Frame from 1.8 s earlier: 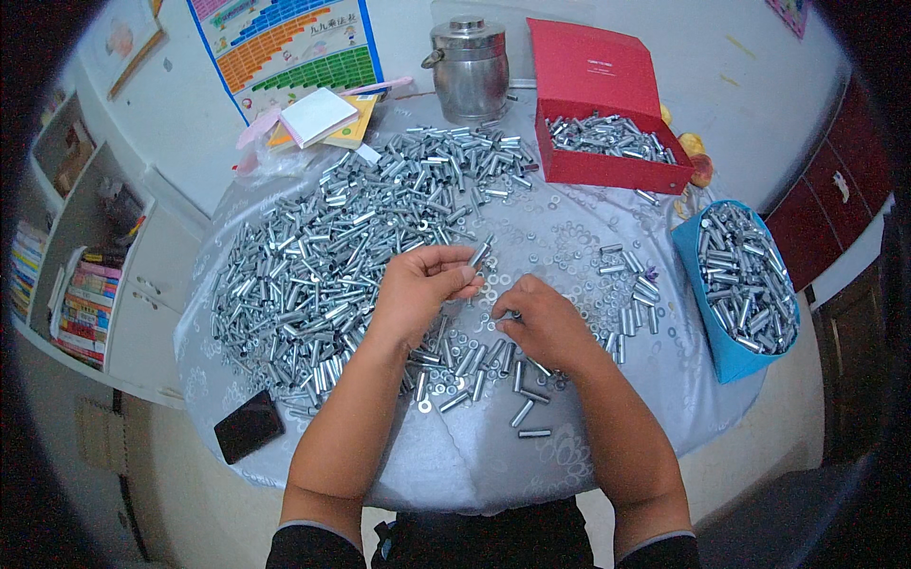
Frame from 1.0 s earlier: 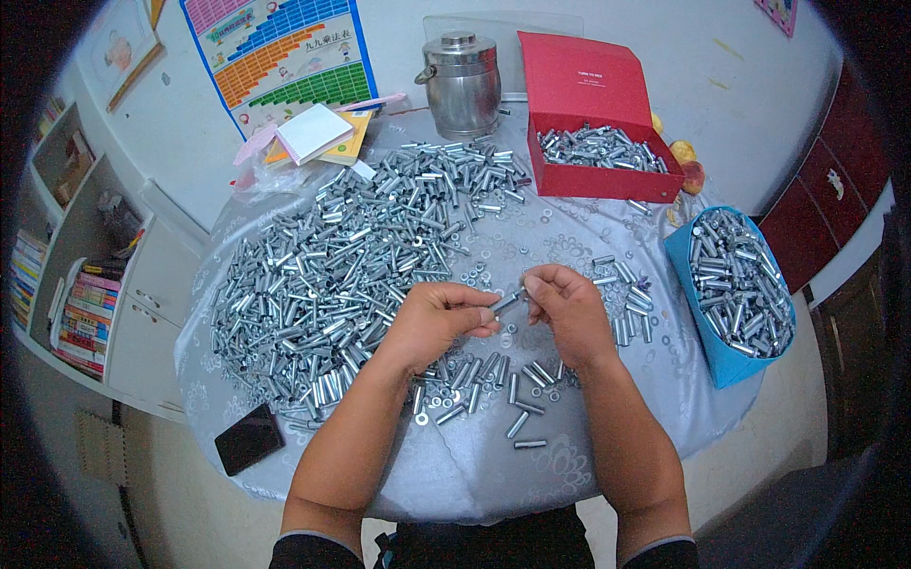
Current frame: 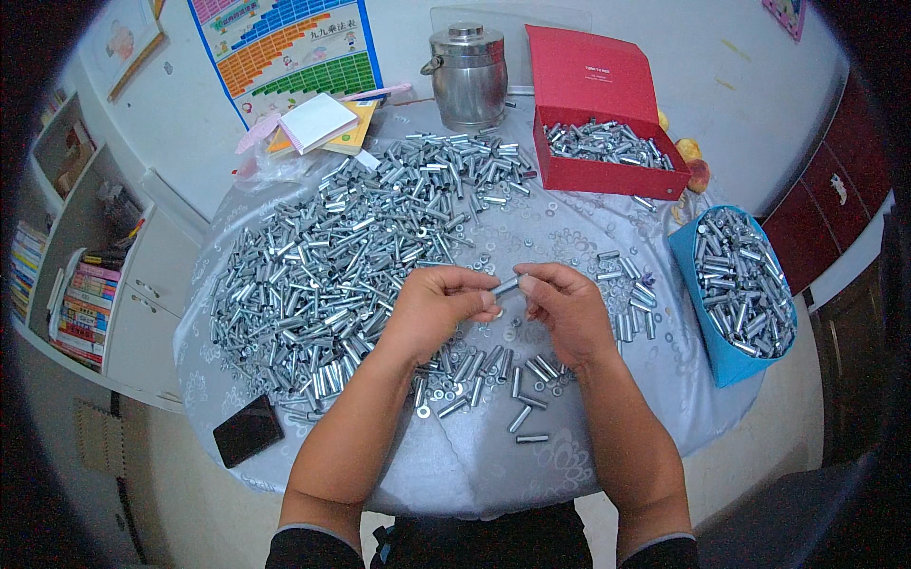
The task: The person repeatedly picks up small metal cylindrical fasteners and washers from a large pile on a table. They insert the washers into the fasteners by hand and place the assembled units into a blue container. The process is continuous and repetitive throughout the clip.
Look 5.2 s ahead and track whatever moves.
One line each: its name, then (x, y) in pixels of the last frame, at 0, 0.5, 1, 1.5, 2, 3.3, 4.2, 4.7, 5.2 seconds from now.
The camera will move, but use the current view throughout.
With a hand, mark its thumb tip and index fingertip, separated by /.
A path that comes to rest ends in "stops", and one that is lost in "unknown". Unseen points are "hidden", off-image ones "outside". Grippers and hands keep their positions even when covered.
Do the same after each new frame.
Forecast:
silver sleeve anchor bolt: (505, 286) (494, 261) (489, 262) (506, 278) stops
small metal washer: (518, 280) (506, 255) (502, 256) (520, 276) (521, 277) (519, 275) hidden hidden hidden
small metal hex nut: hidden hidden (492, 324) (531, 276) (529, 275) (532, 273) (530, 282) stops
left hand: (489, 297)/(493, 284) (469, 273)/(477, 263) (465, 273)/(472, 261) (481, 282)/(490, 275) stops
right hand: (528, 278)/(517, 273) (522, 284)/(516, 283) (492, 332)/(499, 319) (537, 274)/(532, 279) (536, 277)/(532, 275) (533, 288)/(538, 276) (535, 285)/(533, 289) stops

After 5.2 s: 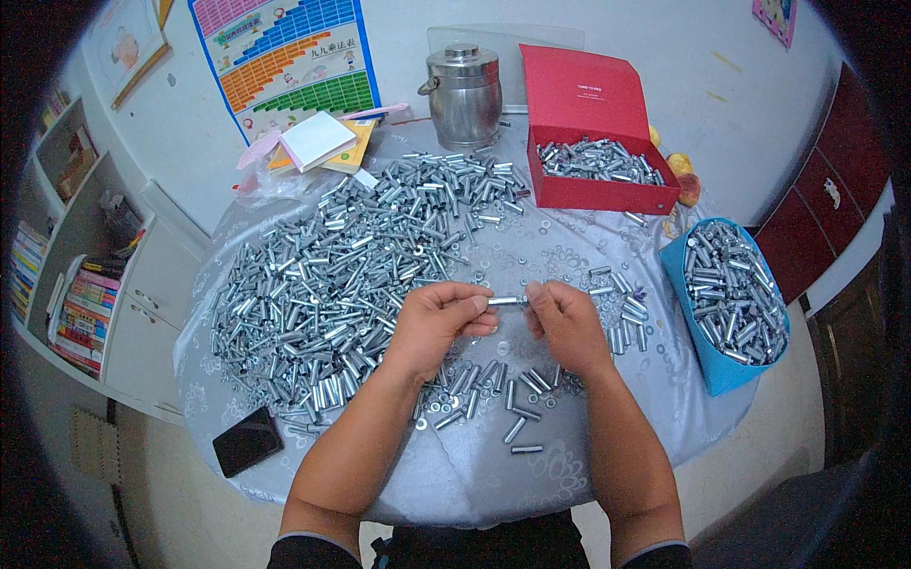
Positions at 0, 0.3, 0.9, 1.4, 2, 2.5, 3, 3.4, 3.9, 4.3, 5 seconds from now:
silver sleeve anchor bolt: (504, 300) (501, 301) (503, 302) (503, 302) (504, 303) (502, 297) (505, 299) (596, 313) (726, 316) hidden hidden
small metal hex nut: (525, 299) (524, 299) (523, 301) (525, 301) hidden hidden (524, 294) (612, 319) (735, 330) hidden hidden
left hand: (481, 299)/(488, 296) (481, 299)/(489, 295) (480, 299)/(488, 295) (481, 299)/(488, 295) (483, 302)/(489, 295) (481, 297)/(489, 292) (488, 308)/(494, 296) (576, 307)/(580, 297) (705, 304)/(703, 300) (706, 296)/(705, 292) (573, 250)/(578, 246)
right hand: (528, 294)/(526, 305) (526, 294)/(524, 308) (528, 292)/(526, 317) (527, 293)/(527, 314) (523, 297)/(523, 319) (520, 300)/(523, 308) (522, 304)/(518, 290) (603, 332)/(607, 309) (729, 338)/(739, 324) (762, 298)/(769, 286) (701, 283)/(714, 271)

